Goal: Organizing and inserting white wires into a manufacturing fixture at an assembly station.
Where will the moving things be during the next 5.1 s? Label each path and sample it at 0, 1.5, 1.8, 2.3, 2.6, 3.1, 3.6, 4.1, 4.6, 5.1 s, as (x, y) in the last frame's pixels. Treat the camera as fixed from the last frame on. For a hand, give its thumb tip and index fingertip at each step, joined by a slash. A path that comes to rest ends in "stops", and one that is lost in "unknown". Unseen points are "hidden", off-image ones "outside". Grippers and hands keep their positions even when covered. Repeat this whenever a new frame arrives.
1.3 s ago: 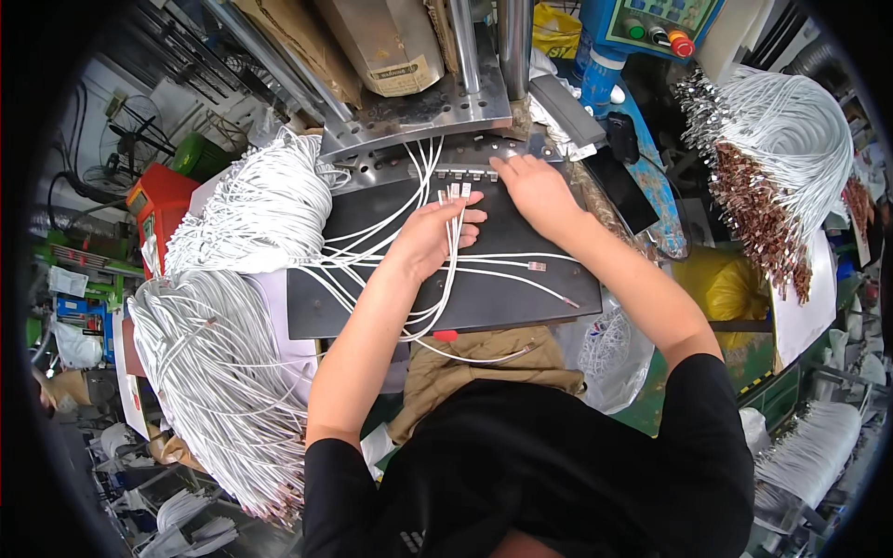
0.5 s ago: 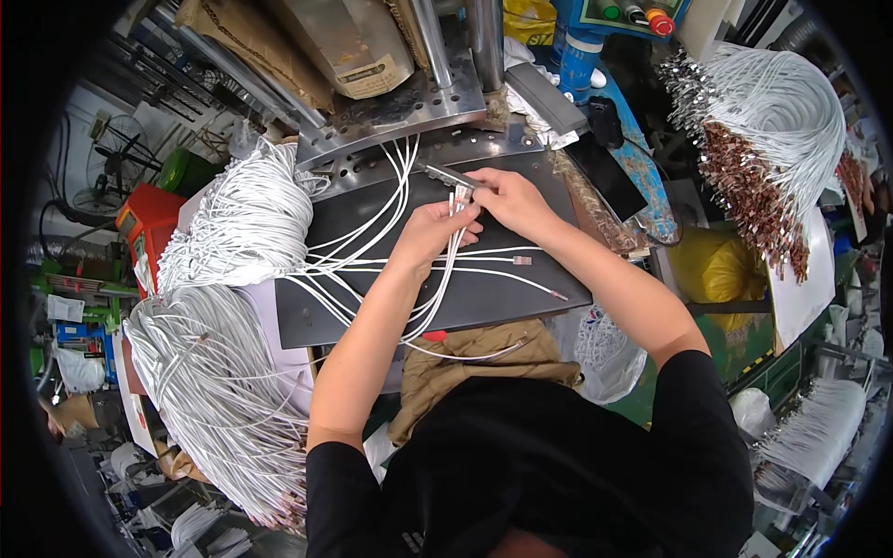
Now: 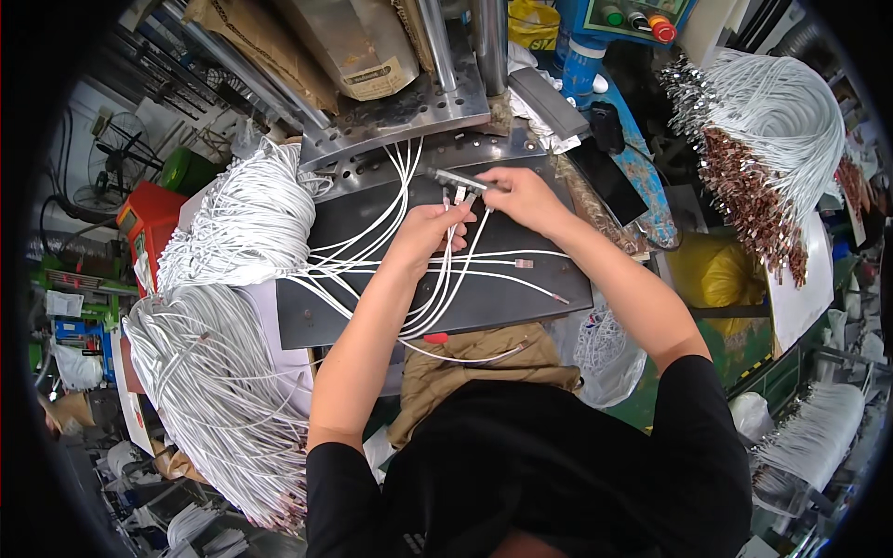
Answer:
metal fixture bar: (467, 181) (455, 195) (445, 202) (445, 202) (445, 202) (445, 202) (451, 200) hidden hidden hidden
metal fixture bar: hidden hidden hidden hidden hidden (439, 162) (460, 168) stops
small bunch of white cables: (400, 197) (400, 197) (400, 197) (403, 166) (353, 147) hidden hidden hidden hidden hidden
small bunch of white cables: (445, 289) (448, 292) (452, 295) (452, 295) (452, 295) (452, 295) (452, 295) (404, 188) (411, 173) (408, 194)
left hand: (465, 204)/(471, 220) (445, 203)/(449, 225) (367, 154)/(362, 154) (412, 159)/(426, 174) (345, 183)/(354, 179) (259, 171)/(251, 168) (354, 217)/(349, 209) (444, 190)/(430, 200) (437, 139)/(426, 153) (392, 129)/(388, 106)
right hand: (483, 197)/(478, 182) (483, 215)/(479, 203) (477, 160)/(478, 144) (441, 67)/(444, 60) (436, 77)/(442, 67) (480, 160)/(484, 139) (516, 203)/(507, 184) (448, 80)/(449, 76) (436, 65)/(435, 61) (402, 130)/(402, 103)

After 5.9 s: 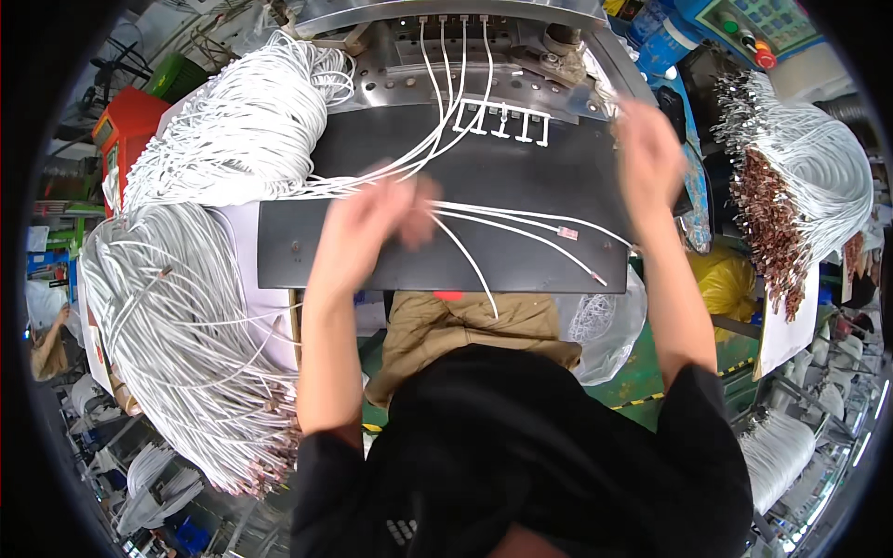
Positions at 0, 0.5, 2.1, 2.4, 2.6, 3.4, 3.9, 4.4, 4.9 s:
small bunch of white cables: (453, 212) (453, 212) (472, 197) (470, 186) (462, 174) (505, 240) (466, 270) (471, 268) (452, 244)
white plastic sprue: (502, 121) (502, 121) (585, 266) hidden hidden hidden hidden hidden hidden
left hand: (408, 187)/(422, 206) (331, 300)/(341, 303) (361, 189)/(378, 173) (364, 169)/(370, 162) (378, 173)/(373, 170) (507, 242)/(506, 264) (499, 211)/(510, 240) (503, 207)/(512, 233) (480, 155)/(493, 160)
right hand: (621, 116)/(621, 100) (546, 309)/(542, 301) (650, 245)/(621, 256) (617, 320)/(617, 321) (644, 302)/(641, 300) (522, 225)/(500, 210) (515, 213)/(480, 176) (510, 200)/(484, 149) (533, 129)/(517, 108)

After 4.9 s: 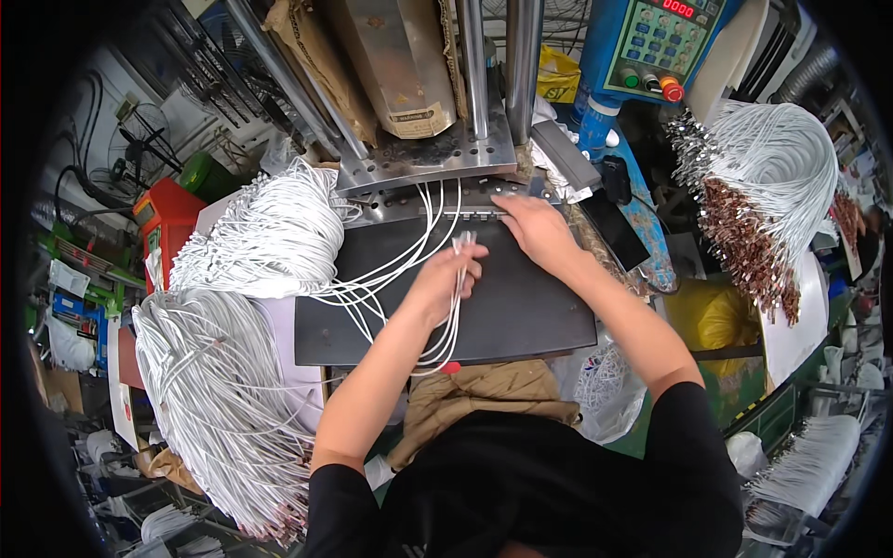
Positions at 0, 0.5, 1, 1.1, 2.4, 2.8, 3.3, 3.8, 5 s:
metal fixture bar: (477, 215) (484, 218) (489, 223) (493, 223) (495, 224) (492, 232) (486, 251) (486, 251) (441, 222)
small bunch of white cables: (426, 237) (426, 237) (426, 237) (426, 237) (426, 237) (426, 237) (426, 237) (426, 216) hidden
small bunch of white cables: (452, 321) (452, 322) (458, 319) (458, 320) (458, 321) (457, 325) (459, 330) (459, 330) (446, 288)
left hand: (472, 251)/(483, 253) (481, 249)/(484, 258) (484, 249)/(490, 260) (481, 250)/(486, 261) (454, 238)/(457, 250) (464, 252)/(462, 262) (455, 239)/(440, 244) (439, 211)/(441, 219) (479, 291)/(465, 290)
right hand: (509, 224)/(495, 208) (503, 229)/(489, 226) (500, 237)/(492, 227) (503, 235)/(494, 225) (500, 246)/(501, 234) (502, 255)/(503, 241) (506, 232)/(508, 221) (456, 119)/(459, 103) (493, 214)/(490, 204)

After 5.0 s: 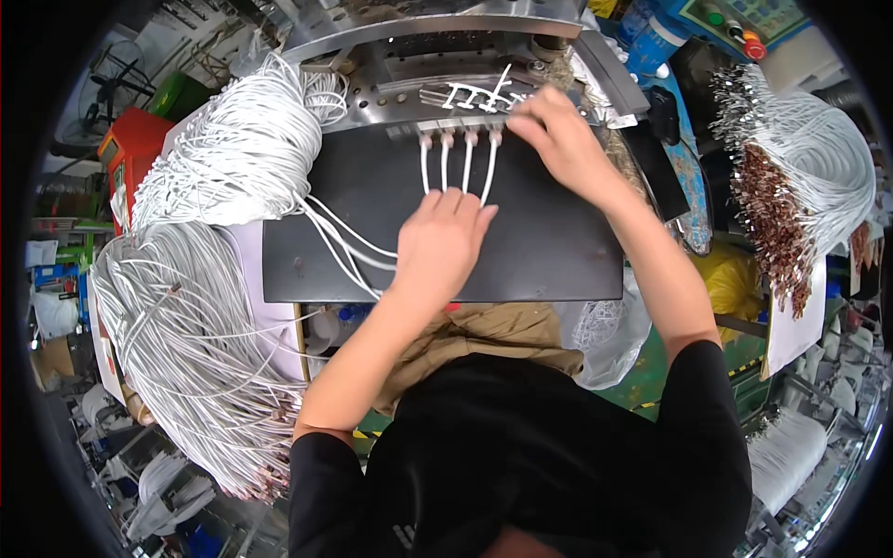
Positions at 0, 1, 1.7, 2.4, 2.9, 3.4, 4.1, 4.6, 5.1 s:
metal fixture bar: (449, 127) hidden (435, 28) hidden hidden hidden hidden hidden hidden
small bunch of white cables: (449, 209) (427, 149) (423, 148) (415, 156) stops
white plastic sprue: (484, 96) (484, 96) (484, 96) (484, 96) (484, 96) (484, 96) (484, 96) (534, 127) hidden
left hand: (492, 218)/(474, 214) (420, 73)/(413, 64) (425, 62)/(413, 45) (637, 544)/(668, 527) (344, 310)/(364, 317) (358, 311)/(369, 315) (378, 320)/(396, 330) (300, 149)/(242, 137) (282, 148)/(222, 144)
right hand: (518, 125)/(514, 112) (440, 61)/(448, 34) (464, 70)/(469, 47) (631, 303)/(621, 307) (564, 328)/(560, 330) (578, 316)/(579, 305) (513, 303)/(498, 296) (541, 136)/(523, 125) (617, 323)/(619, 319)

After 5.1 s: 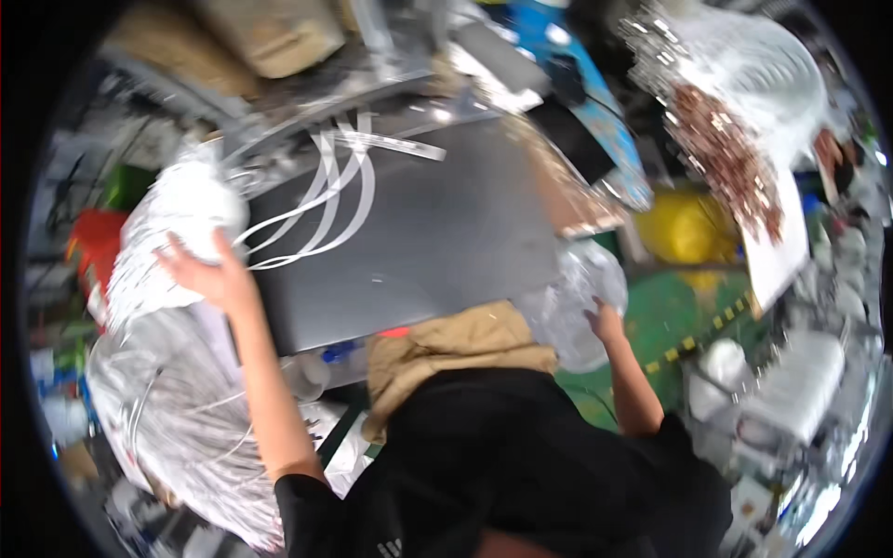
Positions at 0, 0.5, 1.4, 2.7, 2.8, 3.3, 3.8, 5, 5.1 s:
looped pile of white cables: (174, 237) (178, 232) (175, 222) (177, 207) stops
large bundle of white cables: hidden hidden hidden (142, 480) (152, 514) hidden hidden (286, 245) (267, 257)
left hand: (220, 225)/(169, 234) (244, 226)/(179, 242) (224, 171)/(172, 188) (108, 492)/(110, 477) unknown
right hand: (594, 304)/(596, 300) (273, 234)/(266, 204) (216, 174)/(235, 162) (450, 291)/(431, 275) (477, 260)/(460, 244) unknown

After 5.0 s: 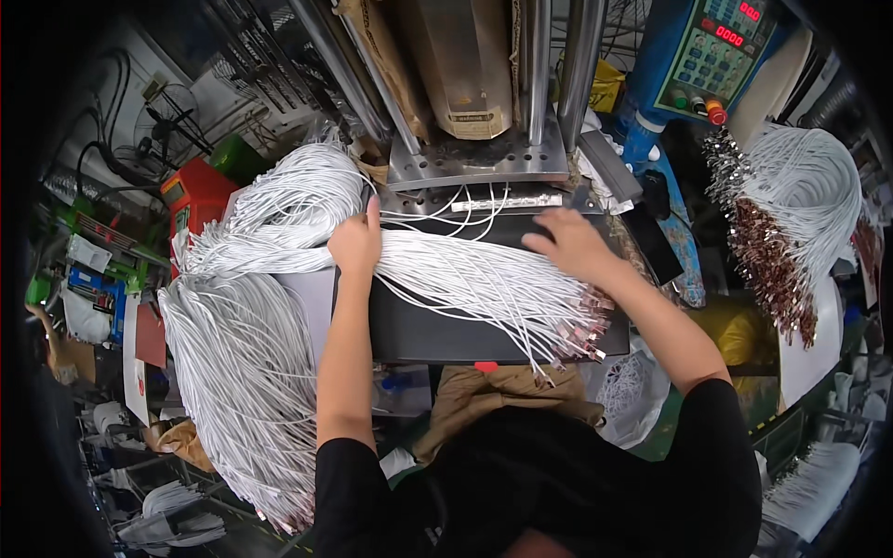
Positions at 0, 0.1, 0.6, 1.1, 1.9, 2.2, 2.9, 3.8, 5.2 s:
metal fixture bar: (508, 202) (508, 202) (508, 202) (508, 202) (508, 202) (508, 202) (508, 202) (514, 213) (534, 227)
large bundle of white cables: (412, 265) (415, 265) (422, 279) (428, 278) (444, 285) stops
small bunch of white cables: hidden hidden hidden hidden (468, 205) (499, 240) (487, 272) (491, 289) (490, 296)
left hand: (377, 209)/(366, 230) (392, 219)/(380, 233) (480, 239)/(459, 250) (476, 253)/(465, 258) (432, 221)/(432, 222) (491, 240)/(480, 245) (518, 231)/(526, 241) (525, 252)/(523, 257) (518, 241)/(521, 249)
right hand: (527, 245)/(537, 220) (511, 269)/(524, 237) (480, 293)/(490, 265) (530, 255)/(532, 238) (541, 227)/(536, 211) (534, 250)/(533, 242) (532, 234)/(532, 232) (536, 214)/(529, 218) (535, 246)/(537, 233)

